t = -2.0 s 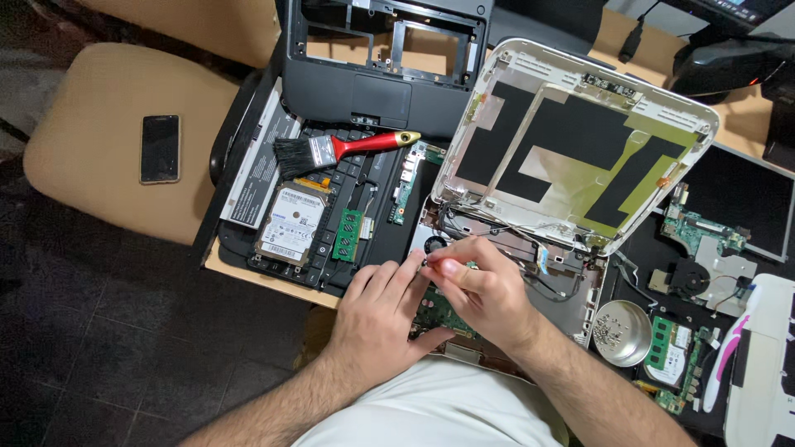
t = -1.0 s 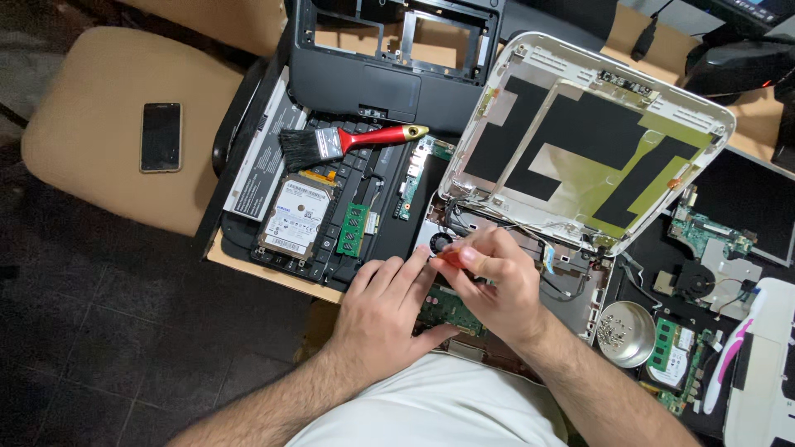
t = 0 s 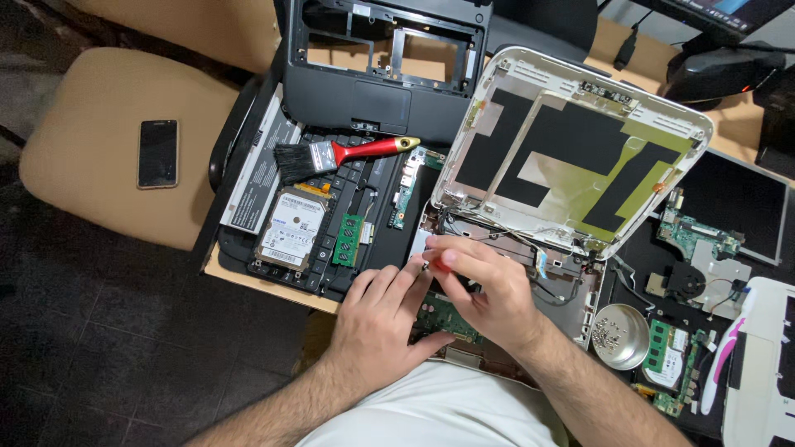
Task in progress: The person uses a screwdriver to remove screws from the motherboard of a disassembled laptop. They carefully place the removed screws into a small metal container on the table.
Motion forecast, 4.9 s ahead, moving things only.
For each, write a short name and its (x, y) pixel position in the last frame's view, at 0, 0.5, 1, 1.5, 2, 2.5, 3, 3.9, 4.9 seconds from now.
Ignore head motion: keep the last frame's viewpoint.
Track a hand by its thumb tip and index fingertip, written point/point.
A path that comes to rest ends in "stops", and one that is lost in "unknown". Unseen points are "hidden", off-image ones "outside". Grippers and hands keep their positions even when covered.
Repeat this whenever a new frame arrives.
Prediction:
red and orange screwdriver: (441, 263) (437, 265) (449, 260) (441, 269) (441, 268) (439, 264) (446, 263) (441, 265) (476, 235)
right hand: (440, 269)/(446, 256) (439, 273)/(446, 261) (435, 268)/(459, 249) (433, 275)/(451, 268) (429, 272)/(451, 273) (431, 272)/(448, 267) (434, 270)/(456, 258) (432, 271)/(452, 261) (457, 247)/(494, 214)

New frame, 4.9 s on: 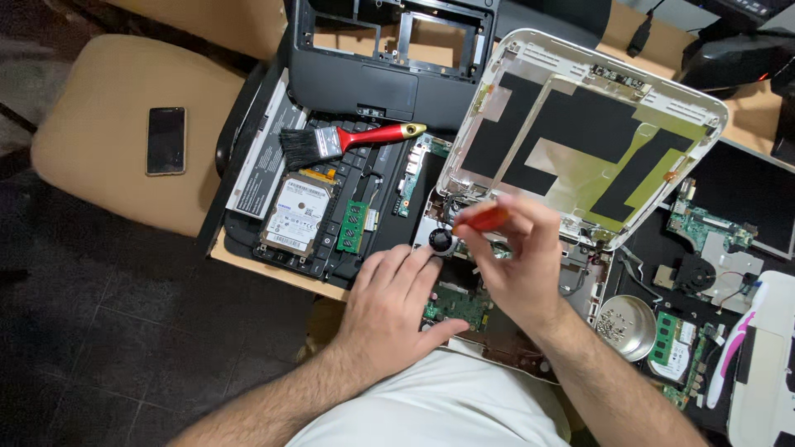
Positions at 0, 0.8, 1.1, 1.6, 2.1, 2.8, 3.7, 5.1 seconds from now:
red and orange screwdriver: (482, 221) (458, 199) (458, 199) (459, 199) (450, 200) (488, 183) (536, 256) (542, 265)
left hand: (469, 325)/(436, 261) (482, 330)/(449, 243) (482, 327)/(451, 241) (482, 327)/(451, 243) (482, 328)/(451, 241) (480, 324)/(452, 247) (463, 238)/(463, 236) (465, 237)/(465, 237)
right hand: (462, 234)/(500, 199) (453, 210)/(470, 185) (454, 210)/(471, 187) (455, 210)/(473, 186) (447, 214)/(460, 184) (464, 198)/(502, 160) (530, 262)/(532, 226) (534, 266)/(530, 233)

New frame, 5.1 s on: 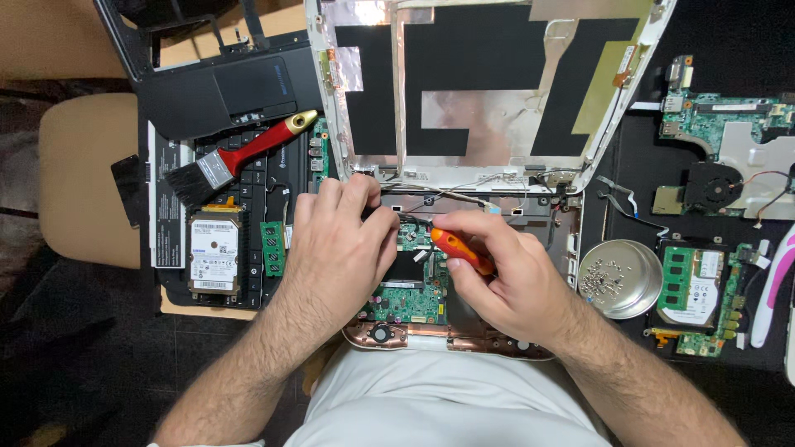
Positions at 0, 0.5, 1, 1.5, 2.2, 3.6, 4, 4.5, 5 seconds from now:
red and orange screwdriver: (462, 251) (461, 252) (462, 253) (466, 246) (488, 241) (423, 251) stops
left hand: (387, 229)/(385, 229) (386, 232)/(386, 228) (412, 285)/(392, 244) (418, 293)/(390, 242) (410, 241)/(398, 243) (385, 252)/(373, 244) (376, 264)/(369, 252) (371, 266)/(362, 252) (372, 268)/(362, 252)
right hand: (455, 253)/(438, 216) (454, 257)/(437, 220) (459, 256)/(443, 219) (461, 248)/(450, 204) (455, 247)/(451, 217) (421, 247)/(407, 242) (421, 241)/(408, 240) (431, 237)/(410, 241) (431, 236)/(409, 237)

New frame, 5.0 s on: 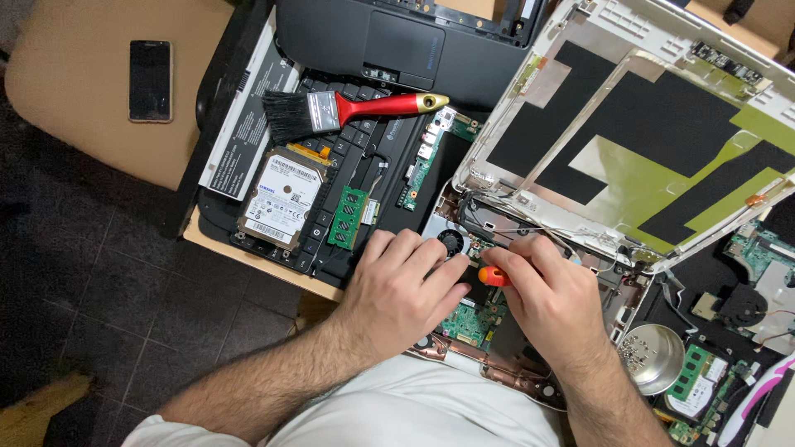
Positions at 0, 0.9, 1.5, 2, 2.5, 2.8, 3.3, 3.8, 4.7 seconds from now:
red and orange screwdriver: (494, 277) (494, 280) (486, 280) (480, 273) (478, 273) (474, 279) (572, 274) (561, 242) (544, 247)
left hand: (466, 278)/(466, 259) (466, 281)/(459, 261) (470, 282)/(467, 256) (473, 292)/(456, 268) (470, 296)/(456, 265) (467, 297)/(458, 260) (470, 294)/(465, 262) (477, 285)/(474, 258) (477, 285)/(471, 258)
right hand: (506, 262)/(491, 256) (511, 261)/(490, 253) (489, 266)/(484, 252) (487, 269)/(479, 251) (484, 273)/(479, 251) (484, 272)/(475, 251) (543, 264)/(533, 254) (515, 249)/(579, 219) (506, 248)/(558, 243)

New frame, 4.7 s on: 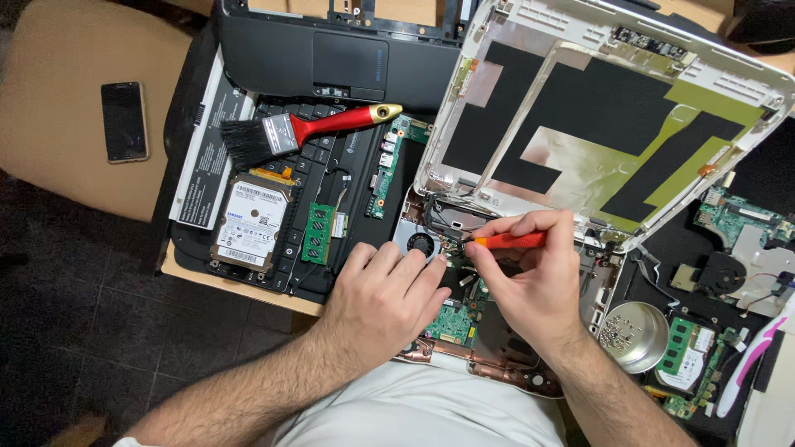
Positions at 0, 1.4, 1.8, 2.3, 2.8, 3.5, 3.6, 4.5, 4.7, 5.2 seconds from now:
red and orange screwdriver: (507, 241) (569, 363) (564, 359) (566, 353) (574, 345) (524, 323) (490, 319) (454, 313) (454, 314) (448, 304)
left hand: (448, 286)/(439, 260) (449, 248)/(443, 257) (451, 248)/(442, 253) (452, 302)/(443, 285) (464, 298)/(450, 281) (441, 275)/(430, 276) (445, 275)/(432, 276) (436, 267)/(428, 264) (437, 268)/(434, 262) (435, 266)/(437, 262)
right hand: (472, 246)/(519, 236) (536, 354)/(580, 352) (531, 351)/(573, 344) (531, 346)/(581, 337) (545, 342)/(581, 316) (520, 336)/(508, 313) (489, 331)/(471, 296) (457, 315)/(444, 273) (460, 317)/(447, 274) (455, 301)/(447, 273)

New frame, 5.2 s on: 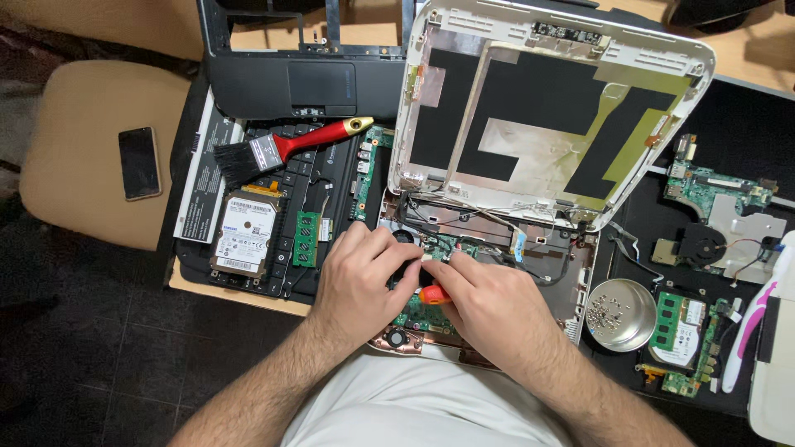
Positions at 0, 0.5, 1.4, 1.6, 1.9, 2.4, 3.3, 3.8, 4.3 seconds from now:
red and orange screwdriver: (435, 294) (433, 275) (436, 281) (533, 276) (553, 284) (469, 256) (481, 300) (485, 325) (484, 325)
left hand: (415, 257)/(416, 252) (415, 258)/(417, 247) (414, 256)/(413, 236) (418, 256)/(411, 238) (442, 267)/(433, 261) (433, 260)/(440, 255) (466, 271)/(462, 272) (465, 277)/(455, 277) (467, 277)/(463, 283)
right hand: (441, 292)/(430, 265) (438, 280)/(437, 259) (440, 277)/(438, 260) (505, 273)/(492, 261) (526, 276)/(509, 285) (486, 255)/(467, 239) (490, 278)/(478, 269) (494, 291)/(480, 286) (487, 295)/(478, 284)

